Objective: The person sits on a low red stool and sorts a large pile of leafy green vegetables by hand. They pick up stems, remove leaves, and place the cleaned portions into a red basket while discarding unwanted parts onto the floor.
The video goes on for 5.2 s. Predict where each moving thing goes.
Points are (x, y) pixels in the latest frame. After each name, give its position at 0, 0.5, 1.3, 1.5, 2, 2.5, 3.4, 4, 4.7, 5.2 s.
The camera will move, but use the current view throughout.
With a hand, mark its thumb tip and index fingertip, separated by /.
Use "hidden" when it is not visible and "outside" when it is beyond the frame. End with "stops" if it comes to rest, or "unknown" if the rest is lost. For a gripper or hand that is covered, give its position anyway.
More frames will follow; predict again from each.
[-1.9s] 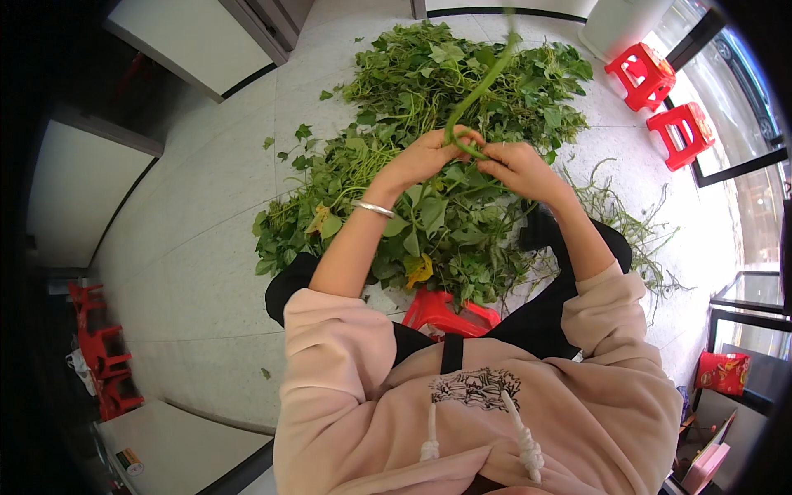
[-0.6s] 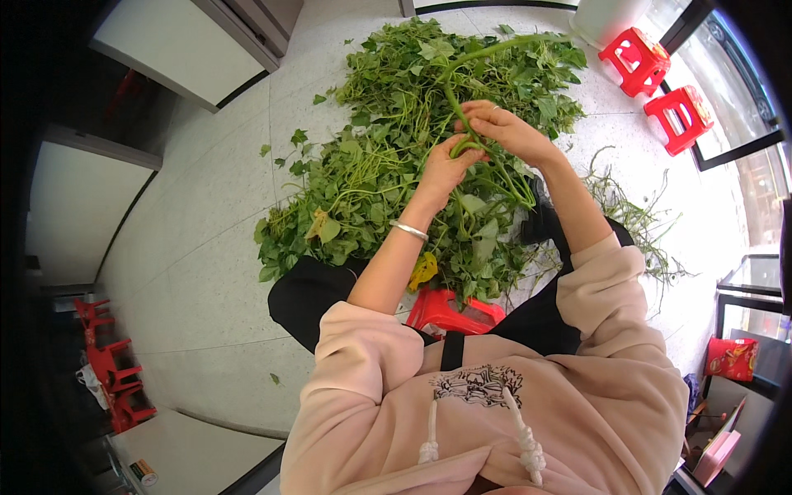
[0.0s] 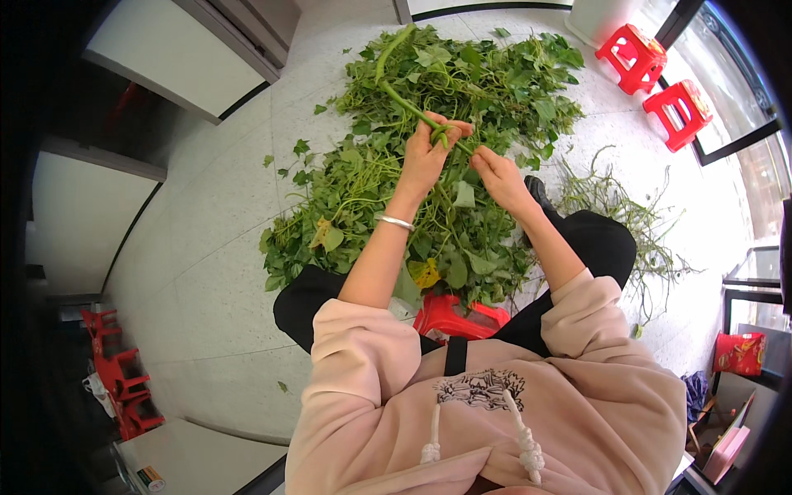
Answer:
long thick green vine: (428, 121) (434, 135) (457, 138) (450, 117) (446, 138) (481, 93) (464, 106) (532, 108) (480, 114) (545, 79)
large bunch of leaf stalks: (437, 139) (405, 146) (353, 160) (424, 152) (417, 176) (464, 170) (422, 165) (340, 173) (455, 175) (428, 178)
left hand: (462, 131)/(459, 126) (413, 134)/(420, 122) (360, 148)/(360, 140) (432, 147)/(434, 142) (441, 161)/(439, 156) (501, 169)/(489, 163) (459, 160)/(445, 160) (375, 146)/(375, 152) (491, 164)/(485, 170) (489, 168)/(480, 164)
right hand: (475, 159)/(478, 165) (475, 154)/(480, 163) (492, 158)/(494, 167) (483, 141)/(485, 154) (496, 142)/(499, 147) (490, 98)/(484, 112) (471, 140)/(466, 140) (545, 124)/(533, 137) (507, 130)/(503, 137) (551, 83)/(540, 95)

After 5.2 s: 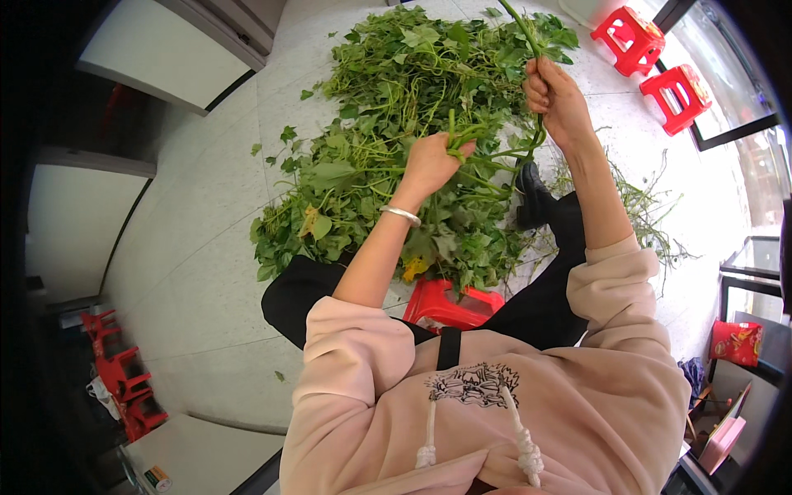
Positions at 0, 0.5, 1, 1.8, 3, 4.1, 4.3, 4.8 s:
long thick green vine: (537, 56) (543, 57) (476, 95) (540, 45) (557, 50) (556, 24) (554, 27) (550, 51)
large bunch of leaf stalks: (415, 161) (424, 153) (416, 156) (403, 164) (397, 171) (409, 149) (408, 167) (421, 159)
left hand: (478, 150)/(469, 145) (504, 157)/(490, 143) (474, 150)/(454, 154) (454, 144)/(442, 147) (473, 170)/(477, 160) (453, 165)/(468, 148) (449, 170)/(464, 147) (449, 154)/(459, 134)
right hand: (544, 61)/(532, 72) (534, 68)/(525, 69) (477, 103)/(467, 113) (537, 44)/(515, 44) (555, 55)/(536, 64) (560, 6)/(547, 20) (558, 23)/(543, 36) (551, 48)/(542, 59)

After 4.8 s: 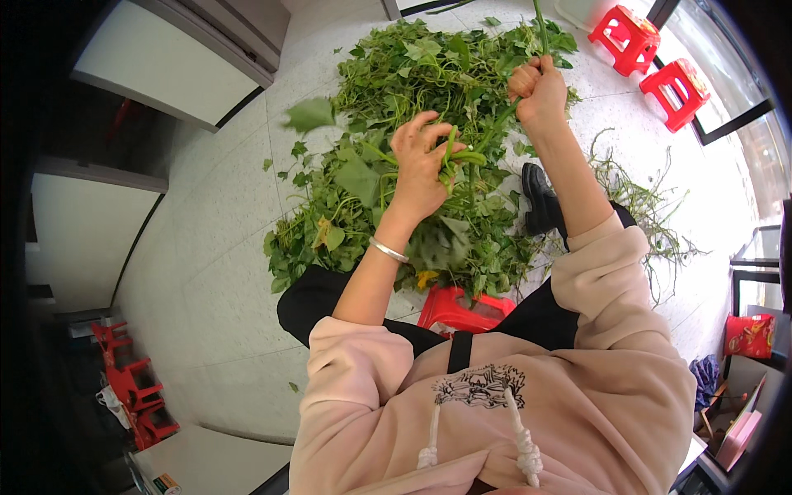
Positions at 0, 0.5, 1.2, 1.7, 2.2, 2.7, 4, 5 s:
long thick green vine: (543, 56) (535, 79) hidden hidden hidden hidden hidden hidden
large bunch of leaf stalks: (427, 167) (417, 182) (398, 196) (373, 216) (403, 198) (360, 174) (349, 179) (375, 188)
short leafy vine tip: hidden hidden hidden (434, 131) (453, 118) (470, 111) (469, 125) (505, 105)
left hand: (453, 162)/(462, 141) (470, 171)/(471, 161) (391, 131)/(400, 146) (377, 141)/(378, 155) (413, 137)/(417, 136) (396, 138)/(381, 129) (370, 161)/(373, 147) (389, 136)/(384, 138)
right hand: (544, 52)/(536, 64) (535, 83)/(526, 90) (592, 124)/(598, 121) (465, 136)/(464, 147) (481, 122)/(481, 138) (493, 121)/(492, 128) (490, 124)/(493, 137) (510, 69)/(491, 72)

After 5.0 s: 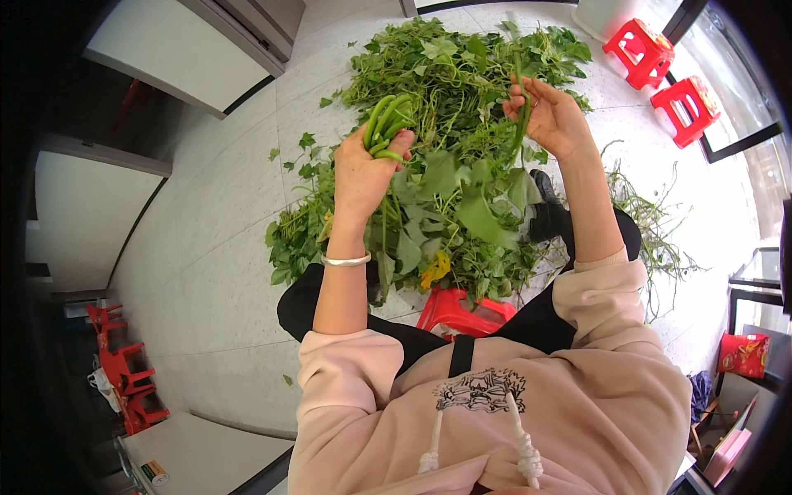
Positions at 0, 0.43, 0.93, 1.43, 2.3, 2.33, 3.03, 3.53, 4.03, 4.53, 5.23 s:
large bunch of leaf stalks: (391, 186) (435, 175) (430, 188) (353, 194) (271, 217) (258, 219) (303, 231) stops
short leafy vine tip: (525, 111) (470, 86) (462, 108) (494, 140) (534, 129) (535, 131) (456, 137) (472, 138) (484, 139) (447, 166) (477, 146)
small bunch of leaf stalks: hidden hidden hidden hidden hidden hidden hidden hidden (434, 237) (382, 207) (437, 212)
left hand: (410, 134)/(403, 136) (456, 137)/(442, 124) (443, 140)/(440, 129) (378, 135)/(371, 132) (291, 152)/(289, 154) (270, 155)/(268, 158) (278, 182)/(269, 175) (465, 182)/(475, 172) (463, 177)/(453, 193) (449, 204)/(438, 208) (455, 193)/(463, 191)
right hand: (533, 77)/(513, 78) (471, 90)/(458, 82) (448, 153)/(455, 137) (495, 158)/(493, 142) (529, 132)/(522, 131) (535, 130)/(526, 130) (459, 150)/(454, 144) (476, 129)/(460, 127) (475, 161)/(463, 147) (452, 188)/(453, 186) (464, 159)/(466, 161)

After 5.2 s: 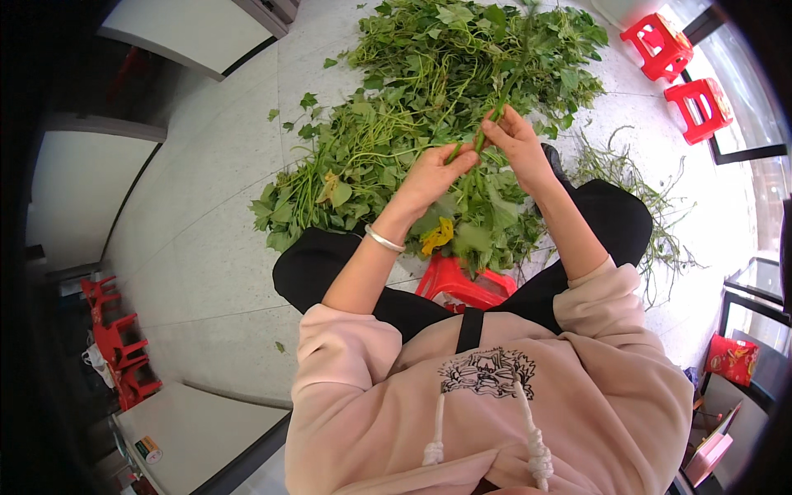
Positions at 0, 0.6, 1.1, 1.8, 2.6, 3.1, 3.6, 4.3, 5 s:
short leafy vine tip: (499, 109) (515, 143) hidden hidden hidden hidden hidden hidden hidden
small bunch of leaf stalks: (452, 173) (474, 205) (465, 219) (277, 203) hidden hidden hidden hidden hidden
slender leafy vine: hidden hidden hidden hidden hidden hidden hidden (470, 70) (462, 102)
left hand: (472, 155)/(479, 154) (478, 179)/(482, 188) (453, 198)/(452, 197) (288, 192)/(276, 178) (389, 181)/(395, 159) (398, 175)/(403, 157) (396, 171)/(398, 155) (392, 80)/(382, 77) (360, 100)/(355, 104)
right hand: (485, 121)/(486, 123) (495, 162)/(495, 160) (672, 190)/(655, 176) (510, 164)/(504, 167) (472, 112)/(474, 116) (469, 119)/(464, 116) (473, 132)/(464, 131) (490, 87)/(483, 77) (487, 115)/(483, 108)

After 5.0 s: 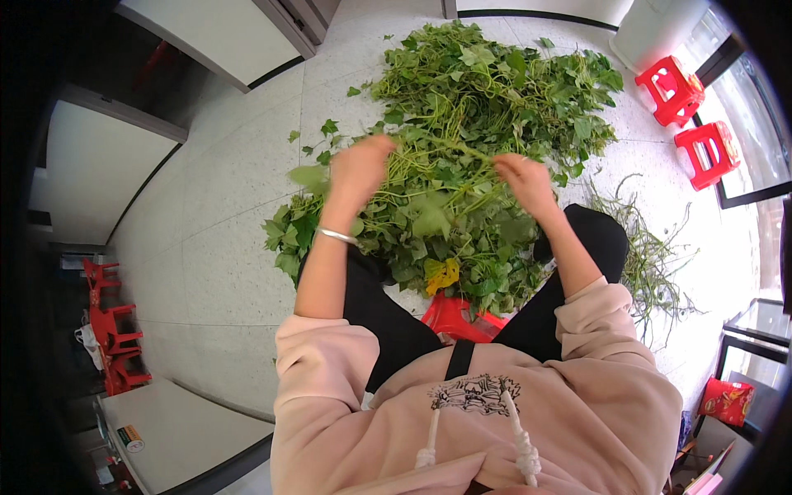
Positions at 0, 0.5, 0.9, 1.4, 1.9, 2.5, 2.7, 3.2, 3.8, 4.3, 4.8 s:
slender leafy vine: (476, 153) (463, 154) (474, 155) (451, 155) (454, 161) (447, 173) (487, 154) (457, 169) (466, 164) (463, 171) (480, 170)
handful of thin leaf stalks: (334, 171) (433, 188) (392, 159) (439, 183) (427, 189) (423, 194) (380, 161) (423, 193) (450, 195) (432, 190) (345, 161)
left hand: (379, 144)/(374, 146) (460, 172)/(457, 165) (399, 142)/(397, 148) (453, 170)/(449, 168) (459, 184)/(447, 167) (442, 180)/(438, 176) (392, 149)/(388, 149) (446, 187)/(451, 182) (467, 193)/(467, 185) (458, 185)/(461, 180) (369, 163)/(385, 152)
right hand: (499, 168)/(496, 160) (479, 169)/(477, 161) (490, 177)/(493, 173) (470, 184)/(471, 179) (470, 185)/(470, 177) (477, 184)/(474, 174) (503, 175)/(502, 167) (478, 187)/(477, 178) (483, 186)/(477, 183) (487, 181)/(480, 178) (505, 180)/(498, 182)

